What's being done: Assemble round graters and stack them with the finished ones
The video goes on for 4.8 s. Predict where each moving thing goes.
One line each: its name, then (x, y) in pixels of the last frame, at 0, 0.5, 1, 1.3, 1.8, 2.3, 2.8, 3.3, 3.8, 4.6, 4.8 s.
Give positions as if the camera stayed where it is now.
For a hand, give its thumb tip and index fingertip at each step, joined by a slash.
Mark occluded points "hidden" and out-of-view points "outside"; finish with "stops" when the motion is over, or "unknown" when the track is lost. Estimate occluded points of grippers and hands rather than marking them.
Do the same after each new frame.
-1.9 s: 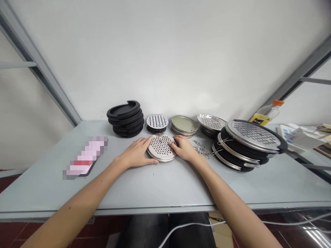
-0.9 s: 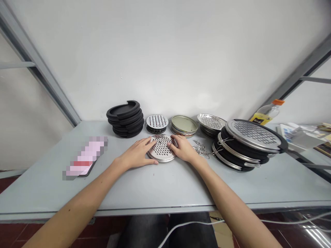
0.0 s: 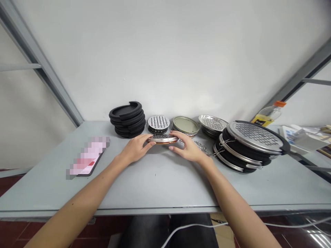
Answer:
perforated metal grater disc with red underside: (163, 139) (162, 140) (161, 127) (164, 128) (163, 137) (165, 139) (161, 136) (161, 138) (164, 138) (163, 142) (164, 143)
left hand: (154, 142)/(154, 136) (153, 145)/(158, 138) (146, 131)/(151, 131) (152, 133)/(153, 128) (160, 149)/(162, 138) (154, 143)/(158, 136) (151, 136)/(152, 126) (152, 138)/(153, 129) (152, 142)/(155, 132) (157, 148)/(160, 135) (158, 150)/(164, 142)
right hand: (171, 147)/(169, 134) (171, 144)/(167, 137) (171, 141)/(167, 138) (173, 139)/(170, 136) (174, 142)/(169, 135) (172, 143)/(170, 134) (169, 142)/(169, 141) (169, 143)/(169, 139) (172, 142)/(173, 137) (171, 143)/(172, 137) (172, 145)/(171, 132)

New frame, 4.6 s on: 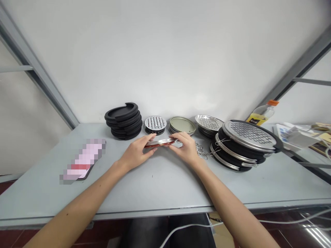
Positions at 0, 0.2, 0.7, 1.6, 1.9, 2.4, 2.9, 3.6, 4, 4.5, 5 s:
perforated metal grater disc with red underside: (160, 143) (161, 144) (161, 147) (158, 149) (157, 150) (160, 153) (159, 150) stops
left hand: (154, 149)/(157, 136) (155, 151)/(161, 143) (158, 162)/(157, 138) (155, 165)/(154, 140) (153, 167)/(154, 141) (156, 168)/(159, 142) (155, 159)/(154, 138) (155, 160)/(155, 139) (135, 131)/(132, 119) (124, 123)/(119, 112) (123, 121)/(121, 115)
right hand: (168, 144)/(169, 138) (169, 146)/(167, 133) (173, 145)/(166, 138) (173, 152)/(162, 141) (173, 145)/(164, 141) (165, 149)/(161, 139) (166, 144)/(164, 139) (162, 149)/(160, 139) (165, 147)/(162, 139) stops

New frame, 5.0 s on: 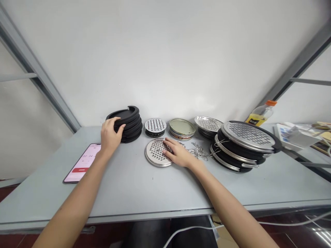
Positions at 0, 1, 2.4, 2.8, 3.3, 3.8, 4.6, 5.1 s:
perforated metal grater disc with red underside: (160, 152) (160, 152) (160, 152) (160, 152) (171, 138) (165, 150) (163, 152) (162, 155)
black round plastic holder: (123, 115) (141, 123) (150, 148) (133, 136) (139, 147) (154, 153) stops
left hand: (123, 124)/(121, 118) (141, 135)/(143, 128) (141, 146)/(142, 151) (117, 134)/(123, 144) (122, 137)/(126, 150) (147, 148)/(145, 155) (153, 164)/(154, 143) (151, 174)/(156, 142)
right hand: (163, 151)/(163, 141) (164, 149)/(164, 135) (166, 148)/(160, 143) (160, 169)/(156, 145) (175, 138)/(172, 136) (164, 158)/(163, 149) (163, 156)/(162, 144) (163, 153)/(163, 144)

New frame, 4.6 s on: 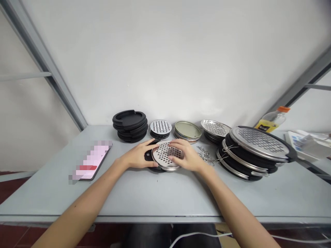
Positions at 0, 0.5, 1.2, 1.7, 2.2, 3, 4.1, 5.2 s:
perforated metal grater disc with red underside: (168, 155) (166, 158) (165, 157) (165, 157) (165, 157) (164, 155) (161, 156) (160, 153)
left hand: (157, 166)/(159, 145) (155, 177)/(161, 145) (153, 176)/(159, 142) (154, 173)/(158, 142) (156, 173)/(158, 142) (156, 171)/(159, 142) (150, 169)/(155, 141) (153, 169)/(158, 141)
right hand: (168, 159)/(167, 147) (168, 156)/(168, 147) (173, 165)/(171, 142) (172, 175)/(169, 143) (175, 173)/(172, 140) (171, 170)/(170, 141) (171, 171)/(168, 146) (170, 166)/(169, 140)

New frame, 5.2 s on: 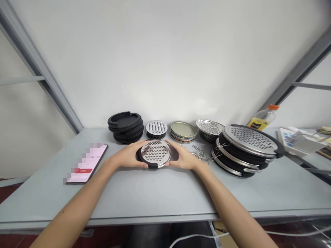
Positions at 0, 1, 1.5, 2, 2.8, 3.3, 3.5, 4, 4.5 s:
perforated metal grater disc with red underside: (156, 153) (156, 154) (156, 155) (155, 153) (158, 152) (159, 151) (159, 147) (160, 142) (160, 147)
black round plastic holder: (154, 155) (155, 156) (154, 157) (154, 155) (159, 157) (159, 155) (159, 151) (160, 144) (165, 151)
left hand: (149, 169)/(153, 141) (150, 169)/(153, 142) (146, 146)/(145, 150) (146, 146)/(145, 146) (153, 172)/(154, 141) (153, 168)/(154, 143) (154, 160)/(155, 142) (149, 147)/(153, 142) (148, 145)/(152, 138)
right hand: (166, 166)/(165, 140) (164, 168)/(163, 144) (169, 166)/(167, 143) (168, 162)/(165, 143) (168, 174)/(164, 144) (166, 167)/(164, 143) (167, 159)/(166, 141) (171, 147)/(171, 139) (174, 140)/(172, 141)

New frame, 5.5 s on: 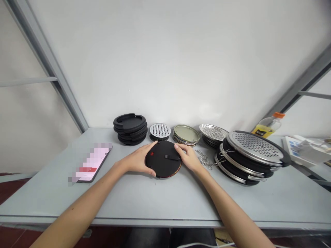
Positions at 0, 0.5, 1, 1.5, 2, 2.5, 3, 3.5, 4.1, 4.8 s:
black round plastic holder: (163, 160) (162, 161) (162, 162) (162, 158) (160, 164) (161, 162) (160, 165) (160, 167) (157, 169) (155, 169)
left hand: (155, 177)/(158, 141) (155, 177)/(157, 143) (155, 176)/(158, 145) (159, 173)/(158, 145) (154, 152)/(153, 148) (159, 165)/(161, 151) (155, 168)/(158, 150) (158, 175)/(162, 151) (158, 164)/(156, 149) (156, 157)/(154, 151)
right hand: (175, 146)/(169, 145) (170, 152)/(168, 150) (184, 140)/(172, 145) (175, 148)/(172, 149) (166, 161)/(164, 148) (174, 150)/(176, 148) (178, 148)/(177, 148) (177, 151)/(172, 148) (176, 152)/(175, 149) (176, 153)/(172, 150)

